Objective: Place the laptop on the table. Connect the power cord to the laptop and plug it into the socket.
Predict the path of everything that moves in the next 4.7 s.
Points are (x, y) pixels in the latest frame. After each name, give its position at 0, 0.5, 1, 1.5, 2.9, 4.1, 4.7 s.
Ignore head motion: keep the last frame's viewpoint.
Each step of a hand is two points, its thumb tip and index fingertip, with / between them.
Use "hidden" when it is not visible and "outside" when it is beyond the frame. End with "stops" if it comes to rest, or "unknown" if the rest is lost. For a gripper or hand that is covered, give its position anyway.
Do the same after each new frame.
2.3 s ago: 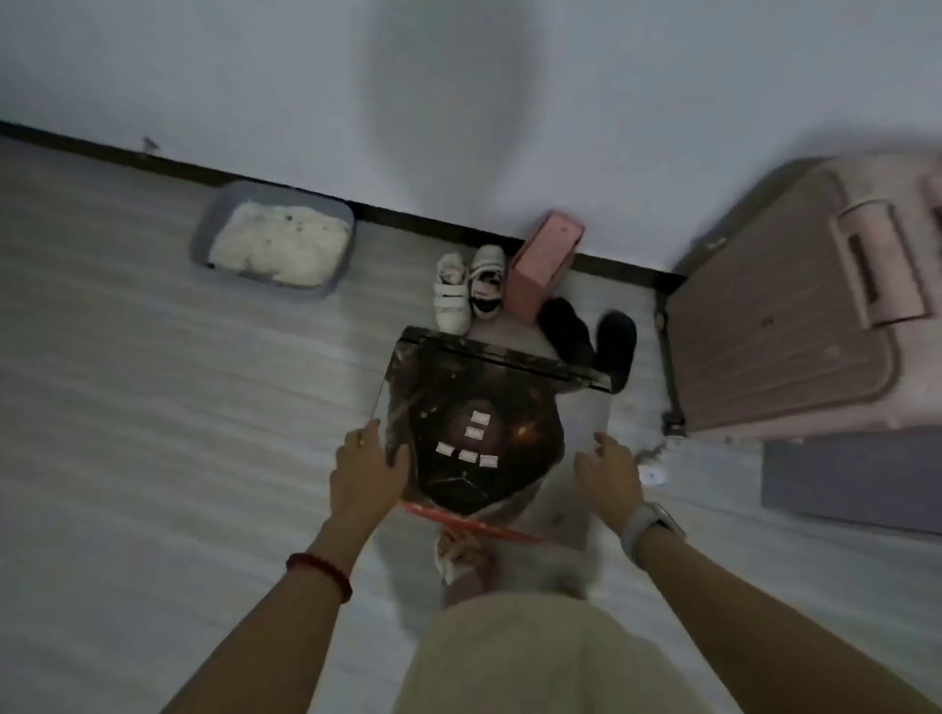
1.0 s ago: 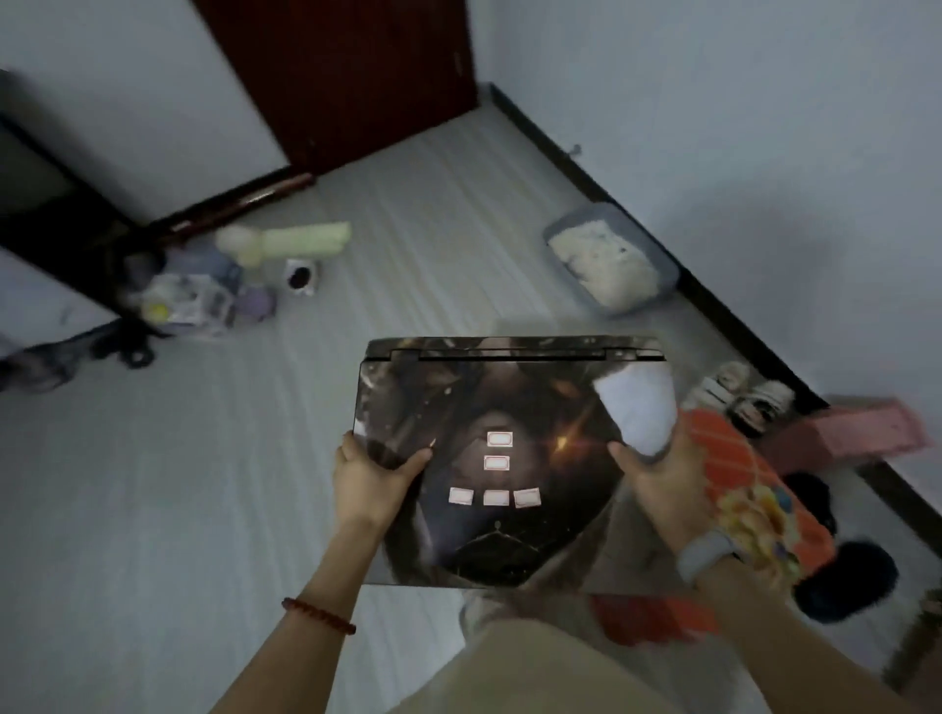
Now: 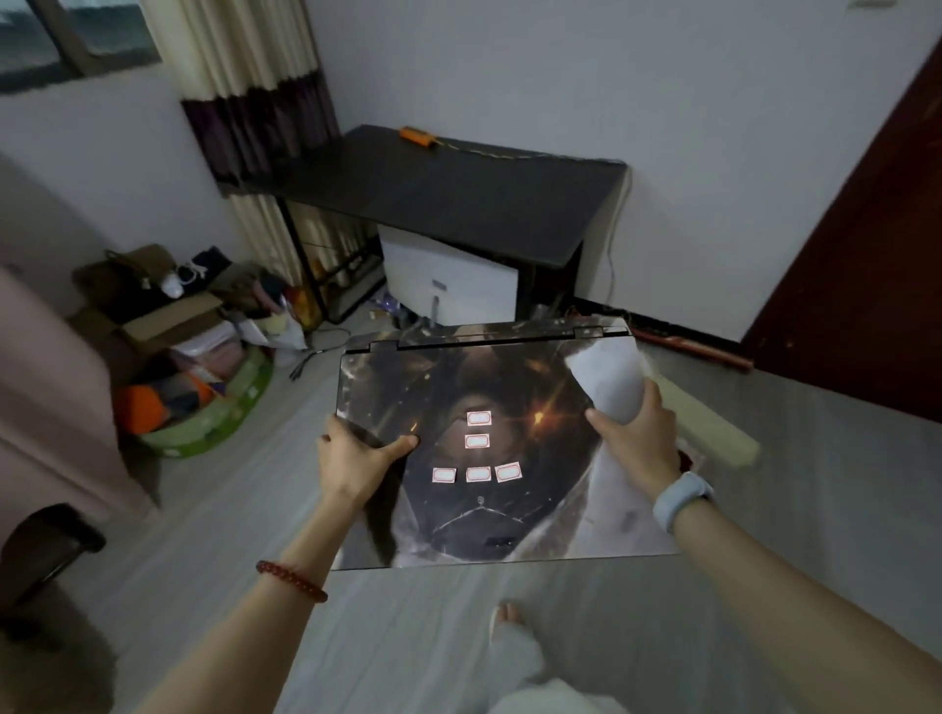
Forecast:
laptop with printed lid: (493, 445) (393, 251) (370, 186) (419, 177) (434, 169) stops
black power adapter with cord: hidden hidden hidden hidden hidden (87, 223) (108, 253)
left hand: (415, 431)/(356, 417) (340, 243)/(296, 243) (333, 178)/(304, 176) (391, 166)/(376, 166) (403, 155)/(395, 151) (105, 223)/(80, 229) (103, 246)/(97, 259)
right hand: (583, 403)/(631, 374) (446, 220)/(471, 209) (411, 168)/(435, 166) (452, 167)/(474, 171) (437, 157)/(444, 160) (151, 219)/(150, 226) (150, 238)/(147, 238)

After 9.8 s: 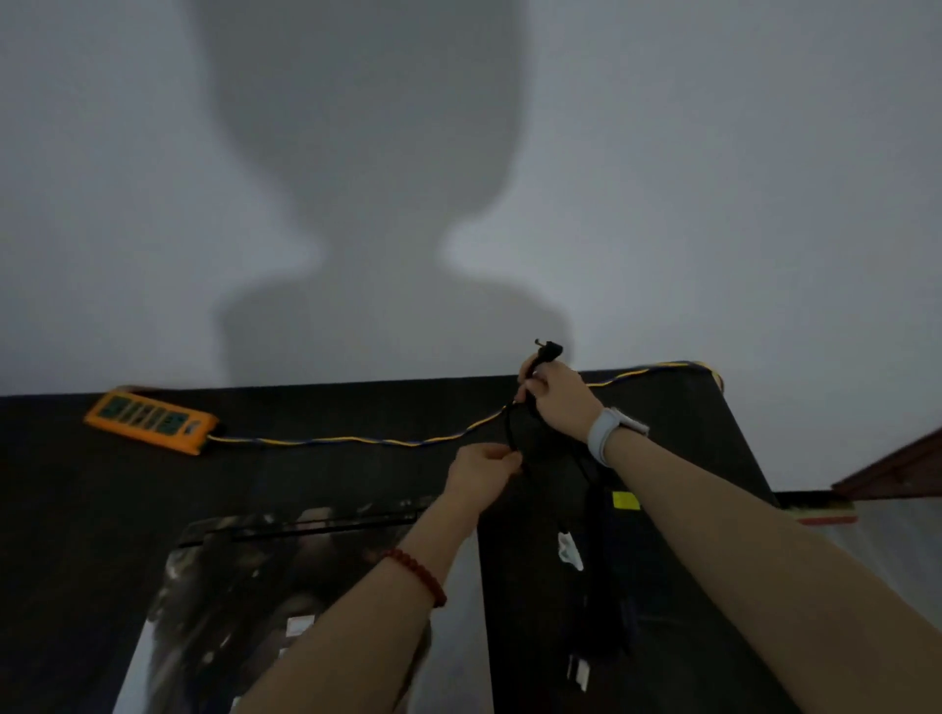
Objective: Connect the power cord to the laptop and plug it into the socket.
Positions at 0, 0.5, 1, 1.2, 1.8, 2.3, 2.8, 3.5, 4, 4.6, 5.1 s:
black power adapter with cord: (603, 508) (576, 515) (549, 470) (547, 469) (550, 470) (552, 468) (547, 473) (597, 499) (559, 427) (491, 424) (393, 412)
left hand: (513, 454)/(513, 456) (375, 506)/(374, 490) (365, 511)/(364, 508) (362, 510)/(361, 512) (352, 514)/(354, 513) (358, 510)/(364, 485) (358, 509)/(362, 488) (531, 615)/(535, 560) (478, 431)/(483, 424) (239, 346)/(243, 327) (126, 444)/(126, 409)
right hand: (534, 381)/(521, 386) (453, 371)/(443, 362) (385, 462)/(381, 435) (385, 468)/(375, 456) (395, 485)/(384, 485) (393, 484)/(383, 481) (445, 521)/(431, 498) (593, 569)/(619, 503) (591, 424)/(584, 414) (205, 278)/(216, 256) (193, 404)/(194, 395)

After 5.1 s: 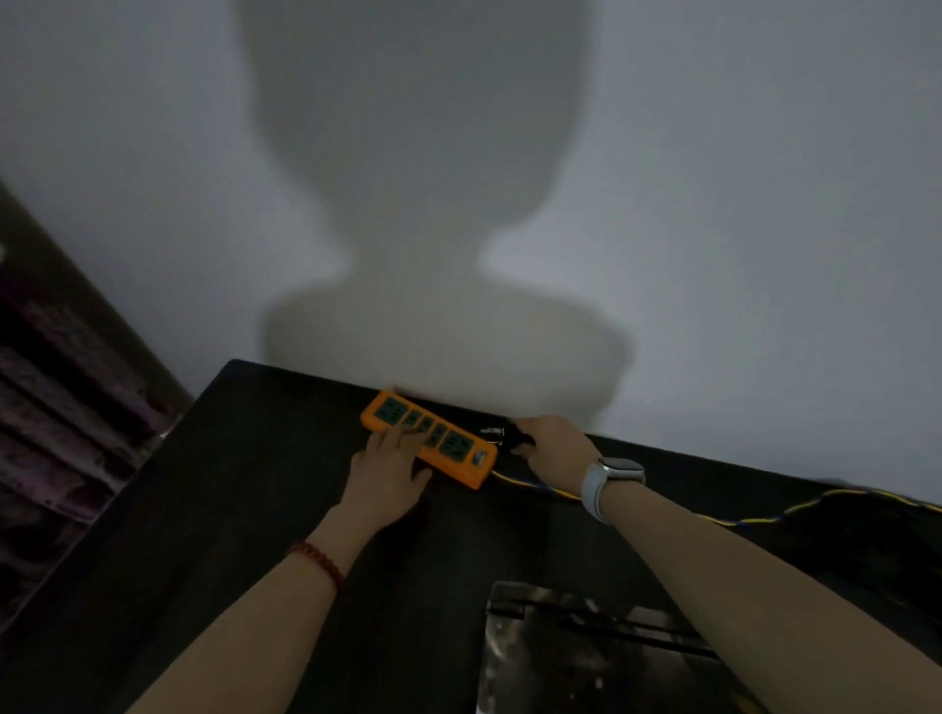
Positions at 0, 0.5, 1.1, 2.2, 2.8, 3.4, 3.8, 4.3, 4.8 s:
black power adapter with cord: (868, 545) (809, 517) (809, 512) (801, 519) (814, 511) (814, 497) (805, 505) (817, 513) (824, 576)
orange power strip: (430, 437) (432, 449) (449, 476) (448, 477) (449, 470) (449, 471) (448, 468) (449, 464) (451, 432)
left hand: (430, 463)/(425, 421) (459, 464)/(441, 420) (477, 490)/(459, 441) (475, 494)/(455, 439) (474, 490)/(454, 434) (475, 489)/(455, 434) (474, 486)/(454, 432) (474, 481)/(456, 428) (458, 471)/(440, 429)
right hand: (517, 440)/(506, 426) (516, 438)/(511, 431) (514, 446)/(505, 443) (490, 462)/(489, 454) (494, 454)/(496, 446) (509, 441)/(499, 437) (490, 452)/(494, 446) (491, 452)/(497, 451) (502, 492)/(485, 452)

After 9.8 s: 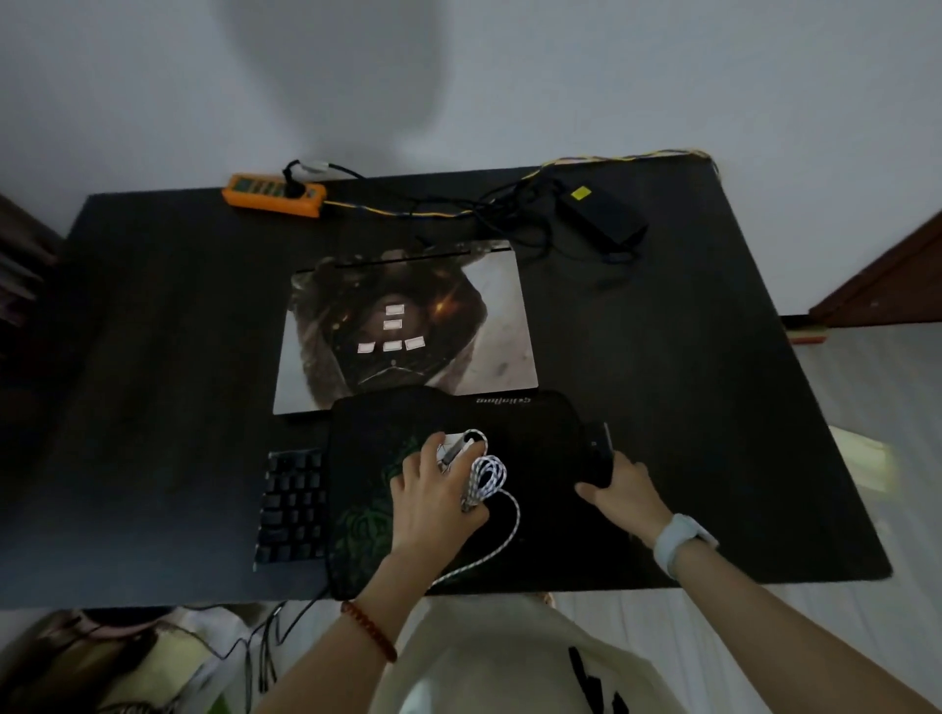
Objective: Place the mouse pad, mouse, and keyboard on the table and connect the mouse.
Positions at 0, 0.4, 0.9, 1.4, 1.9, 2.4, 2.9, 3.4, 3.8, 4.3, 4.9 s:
white wired mouse: (458, 461) (448, 459) (459, 407) (633, 320) (670, 297) (694, 313) stops
black mouse pad: (464, 493) (458, 493) (520, 417) (683, 355) (676, 353) (674, 359) (673, 362) (671, 358) (678, 352) (683, 357) (697, 368)
black keyboard: (434, 498) (408, 499) stops
left hand: (481, 505)/(475, 439) (477, 511)/(473, 439) (496, 465)/(497, 394) (620, 389)/(618, 329) (647, 364)/(628, 317) (610, 350)/(579, 327) (573, 346)/(556, 326) (559, 328)/(548, 319) (568, 318)/(563, 308) (572, 325)/(560, 317) (593, 375)/(570, 335)
right hand: (572, 482)/(598, 456) (572, 472)/(593, 446) (640, 380)/(638, 361) (798, 336)/(789, 326) (768, 337)/(782, 319) (717, 377)/(721, 365) (799, 387)/(812, 388) (808, 383)/(810, 383) (816, 376)/(815, 377) (811, 388)/(821, 383) (826, 410)/(834, 404)

